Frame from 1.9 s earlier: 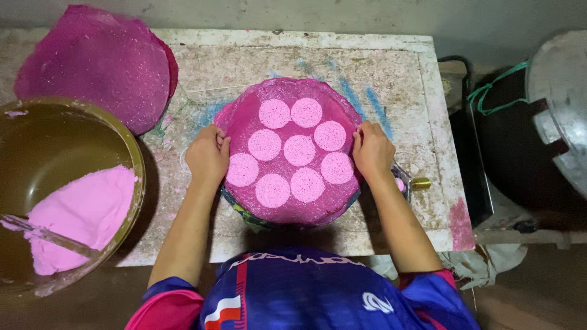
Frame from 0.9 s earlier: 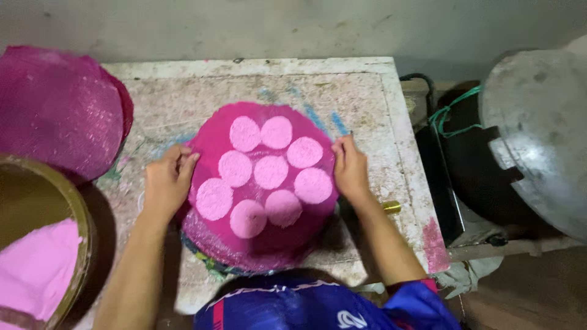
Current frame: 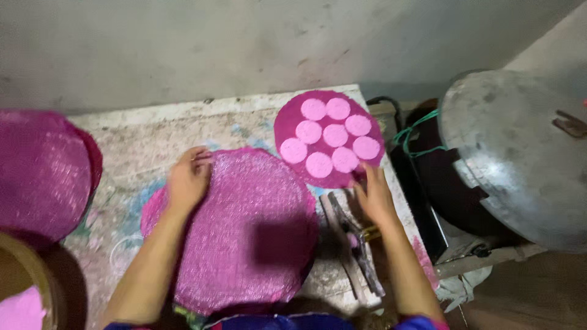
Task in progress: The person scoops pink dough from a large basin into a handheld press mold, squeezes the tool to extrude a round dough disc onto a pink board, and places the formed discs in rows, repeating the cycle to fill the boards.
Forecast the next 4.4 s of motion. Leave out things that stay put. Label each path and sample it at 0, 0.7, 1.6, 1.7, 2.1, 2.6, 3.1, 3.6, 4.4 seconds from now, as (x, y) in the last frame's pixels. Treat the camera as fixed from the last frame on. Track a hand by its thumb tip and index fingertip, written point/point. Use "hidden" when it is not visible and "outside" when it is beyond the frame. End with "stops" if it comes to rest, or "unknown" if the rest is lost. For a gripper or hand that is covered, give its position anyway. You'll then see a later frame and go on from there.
wooden dough press with brass nozzle: (353, 243) (369, 231) (307, 266) (304, 267) (185, 303) (157, 258) (167, 243) (181, 245) (192, 231)
white plastic ring: (128, 255) (128, 255) (170, 273) (166, 275) (166, 275) (166, 275) (166, 275) (166, 275) (188, 259)
left hand: (209, 159)/(203, 146) (129, 285)/(124, 275) (188, 284)/(190, 276) (177, 271)/(184, 263) (84, 240)/(131, 232) (63, 234)/(94, 238) (81, 214)/(108, 223) (103, 218)/(126, 225) (151, 217)/(182, 218)
right hand: (351, 181)/(363, 156) (361, 270)/(380, 261) (290, 319)/(305, 289) (288, 320)/(297, 291) (240, 296)/(241, 323) (181, 258)/(215, 266) (193, 246)/(221, 243) (208, 243)/(232, 248) (220, 237)/(240, 246)

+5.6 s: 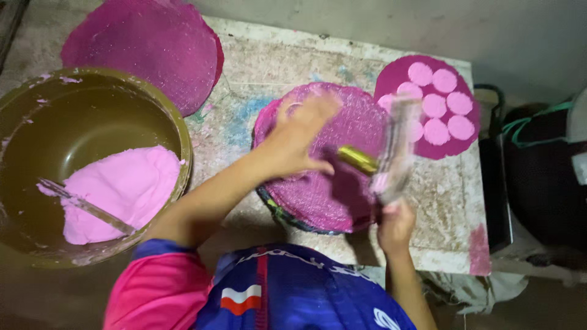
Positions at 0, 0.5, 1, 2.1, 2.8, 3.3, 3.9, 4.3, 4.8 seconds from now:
wooden dough press with brass nozzle: (390, 160) (265, 276) (38, 256) outside outside (63, 179) (62, 177) (36, 173) (38, 177)
narrow dough spatula: (88, 207) (88, 207) (88, 207) (101, 184) (135, 224) (86, 192) (47, 199) (31, 184) (45, 172)
left hand: (325, 170)/(331, 108) (249, 295)/(264, 269) (42, 252)/(61, 243) (5, 180)/outside (9, 176)/outside (69, 191)/(65, 156) (59, 172)/(48, 142) (49, 180)/(40, 144) (34, 174)/(29, 133)
right hand: (387, 208)/(378, 207) (299, 276)/(302, 230) (126, 280)/(156, 254) (105, 186)/(101, 180) (125, 227)/(128, 221) (77, 201)/(71, 187) (5, 216)/(1, 200) (11, 207)/(7, 191) (34, 197)/(26, 178)

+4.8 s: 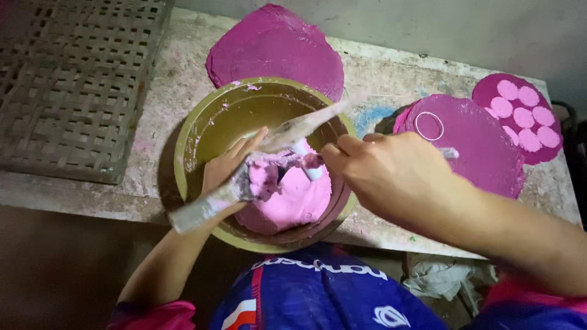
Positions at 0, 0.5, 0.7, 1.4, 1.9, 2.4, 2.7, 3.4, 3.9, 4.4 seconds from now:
wooden dough press with brass nozzle: (261, 170) (260, 164) (228, 132) (224, 107) (350, 157) (466, 225) (492, 202) (567, 178) (557, 170) (486, 173)
white plastic ring: (429, 126) (429, 126) (429, 126) (429, 126) (429, 126) (429, 126) (429, 126) (429, 126) (426, 154) (455, 152)
narrow dough spatula: (316, 160) (294, 171) (260, 121) (266, 155) (254, 201) stops
round stack of pink mesh mats: (460, 154) (460, 154) (460, 154) (460, 154) (460, 154) (460, 154) (460, 154) (453, 160) (471, 145) (471, 145)
left hand: (260, 166)/(257, 130) (253, 167)/(256, 147) (244, 144)/(234, 133) (236, 105)/(207, 78) (323, 199)/(338, 186) (459, 233)/(453, 212) (482, 222)/(482, 203) (410, 145)/(389, 124) (425, 171)/(426, 169) (456, 125)/(454, 110)
right hand: (366, 175)/(347, 161) (315, 181)/(301, 165) (302, 159)/(294, 130) (291, 176)/(283, 162) (409, 127)/(361, 93) (512, 239)/(519, 222) (545, 234)/(520, 182) (562, 223)/(531, 193) (552, 214)/(518, 186) (530, 199)/(478, 208)

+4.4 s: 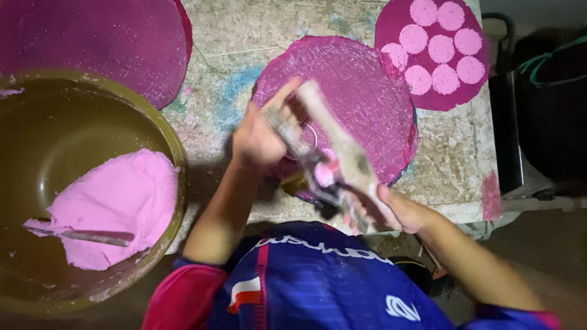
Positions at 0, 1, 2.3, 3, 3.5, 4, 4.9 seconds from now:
wooden dough press with brass nozzle: (332, 165) (314, 119) (302, 108) (407, 134) (415, 141) (411, 140) (394, 132)
white plastic ring: (303, 139) (303, 139) (303, 139) (303, 141) (302, 141) (301, 140) (295, 101)
left hand: (266, 116)/(287, 84) (241, 74)/(251, 75) (220, 53)/(245, 56) (300, 149)/(313, 145) (296, 152)/(313, 141) (299, 160)/(315, 147) (299, 106)/(286, 67)
right hand: (384, 189)/(346, 195) (345, 129)/(358, 158) (338, 124)/(338, 133) (437, 173)/(395, 153) (441, 180)/(401, 154) (435, 183)/(394, 166) (419, 167)/(375, 167)

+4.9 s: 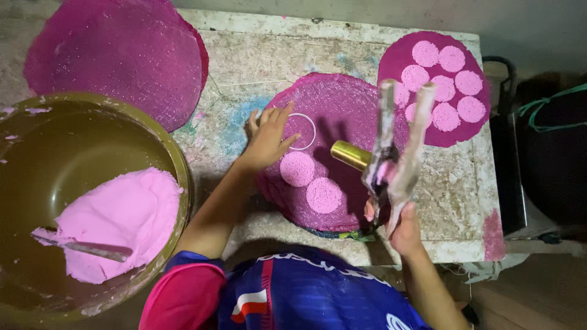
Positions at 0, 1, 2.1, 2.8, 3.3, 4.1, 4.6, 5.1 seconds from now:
wooden dough press with brass nozzle: (390, 167) (310, 113) (312, 97) (374, 97) (416, 141) (414, 149) (416, 151) (420, 157)
left hand: (301, 136)/(291, 100) (233, 72)/(252, 82) (237, 45)/(260, 55) (292, 136)/(301, 114) (294, 139)/(308, 124) (292, 143)/(301, 127) (308, 149)/(287, 107) (310, 147)/(292, 107)
right hand: (413, 203)/(371, 200) (335, 115)/(350, 137) (340, 105)/(349, 125) (395, 126)/(371, 142) (429, 174)/(395, 179) (425, 184)/(392, 187) (428, 186)/(395, 189) (430, 191)/(399, 193)

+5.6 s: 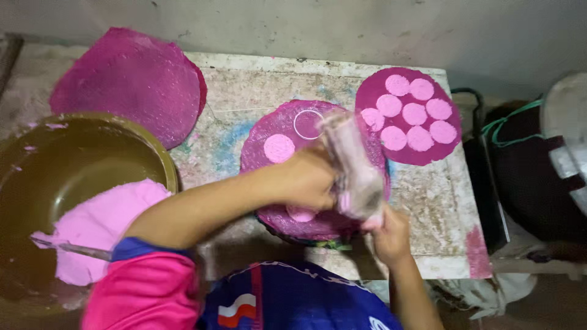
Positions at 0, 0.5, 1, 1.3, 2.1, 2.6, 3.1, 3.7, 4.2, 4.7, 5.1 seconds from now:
wooden dough press with brass nozzle: (356, 179) outside (99, 261) (88, 232) (31, 229) outside outside outside (63, 216) outside (11, 169)
narrow dough spatula: (73, 248) (73, 248) (73, 248) (73, 248) (73, 248) (83, 227) (70, 237) (17, 224) (34, 229) (36, 209) (62, 196)
left hand: (333, 208)/(357, 165) (243, 325)/(250, 311) (60, 294)/(90, 281) (91, 267)/(103, 258) (40, 256)/(45, 244) outside outside (3, 231)/outside (72, 225)/(75, 213) (7, 181)/outside (34, 184)/outside
right hand: (371, 223)/(367, 215) outside/(297, 297) (151, 213)/(143, 216) (77, 228)/(23, 223) (33, 237)/outside (104, 226)/(108, 224) (87, 244)/(99, 239) (35, 226)/(33, 221) (47, 241)/(36, 226) (49, 234)/(34, 207) (76, 219)/(71, 197)

